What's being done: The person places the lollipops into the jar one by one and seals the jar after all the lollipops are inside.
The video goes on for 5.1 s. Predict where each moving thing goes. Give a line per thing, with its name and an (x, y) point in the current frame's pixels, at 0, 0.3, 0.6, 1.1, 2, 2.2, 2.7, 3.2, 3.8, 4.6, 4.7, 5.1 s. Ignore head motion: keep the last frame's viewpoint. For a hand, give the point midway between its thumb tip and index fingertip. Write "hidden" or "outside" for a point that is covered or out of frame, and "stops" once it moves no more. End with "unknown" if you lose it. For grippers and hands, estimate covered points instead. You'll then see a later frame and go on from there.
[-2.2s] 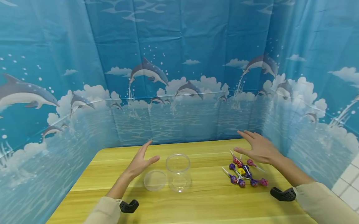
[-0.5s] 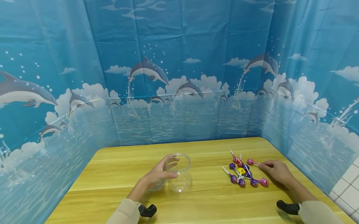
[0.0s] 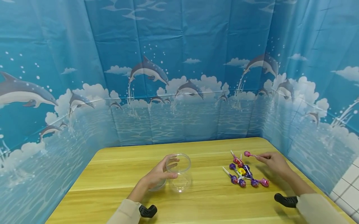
pink lollipop: (248, 154) (244, 151) (237, 147) (225, 143) (196, 147) (189, 149) (178, 157) (171, 167) (170, 171) (179, 179) stops
right hand: (261, 157) (258, 154) (251, 150) (239, 145) (210, 147) (203, 148) (189, 154) (178, 163) (174, 166) (182, 157) (184, 157) (195, 153)

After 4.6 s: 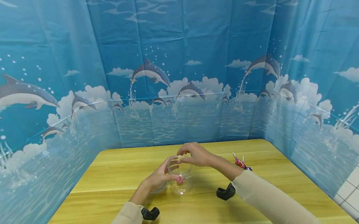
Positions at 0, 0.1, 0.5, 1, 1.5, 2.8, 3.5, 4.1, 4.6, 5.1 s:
purple lollipop: (257, 185) (257, 185) (257, 185) (257, 185) (257, 185) (257, 185) (259, 184) (253, 173) (238, 163) (221, 156)
right hand: (184, 159) (186, 158) (197, 154) (211, 153) (226, 154) (255, 170) (255, 171) (252, 160) (241, 153) (225, 146)

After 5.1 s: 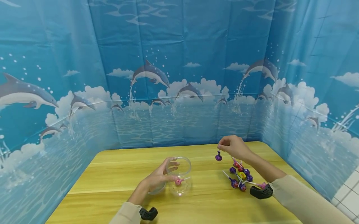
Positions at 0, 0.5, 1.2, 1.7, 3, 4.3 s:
purple lollipop: (219, 157) (207, 154) (182, 157) (171, 171) hidden (171, 183)
right hand: (223, 147) (211, 144) (187, 147) (173, 161) (176, 158) (209, 149)

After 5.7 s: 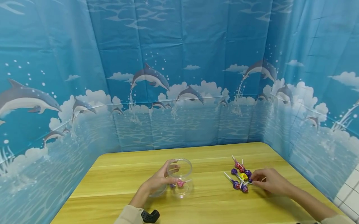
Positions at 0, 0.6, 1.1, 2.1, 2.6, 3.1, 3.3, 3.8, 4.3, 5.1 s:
pink lollipop: hidden hidden (265, 189) (239, 167) (222, 160) (203, 155) (196, 154) (182, 159) (175, 168) (175, 178)
right hand: (256, 182) (257, 185) (258, 180) (243, 160) (228, 154) (209, 148) (203, 148) (187, 152) (179, 162) (174, 165)

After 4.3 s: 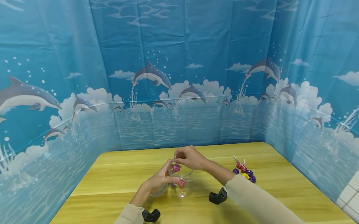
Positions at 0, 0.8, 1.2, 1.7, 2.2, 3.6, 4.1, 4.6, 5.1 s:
pink lollipop: (176, 167) (176, 178) stops
right hand: (180, 161) (175, 165) (177, 163) (184, 161) (193, 161) (220, 164) (229, 167) (235, 170) (242, 175)

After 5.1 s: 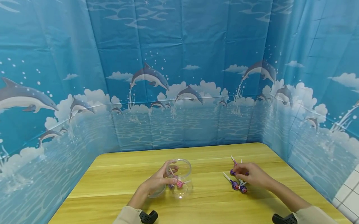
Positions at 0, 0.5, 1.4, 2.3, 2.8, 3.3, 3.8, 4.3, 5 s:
purple lollipop: (250, 179) (250, 179) (250, 179) (250, 182) (249, 175) (242, 166) (230, 161) (216, 159) (186, 161)
right hand: (239, 175) (248, 179) (258, 182) (262, 186) (261, 176) (255, 168) (243, 163) (229, 161) (198, 160)

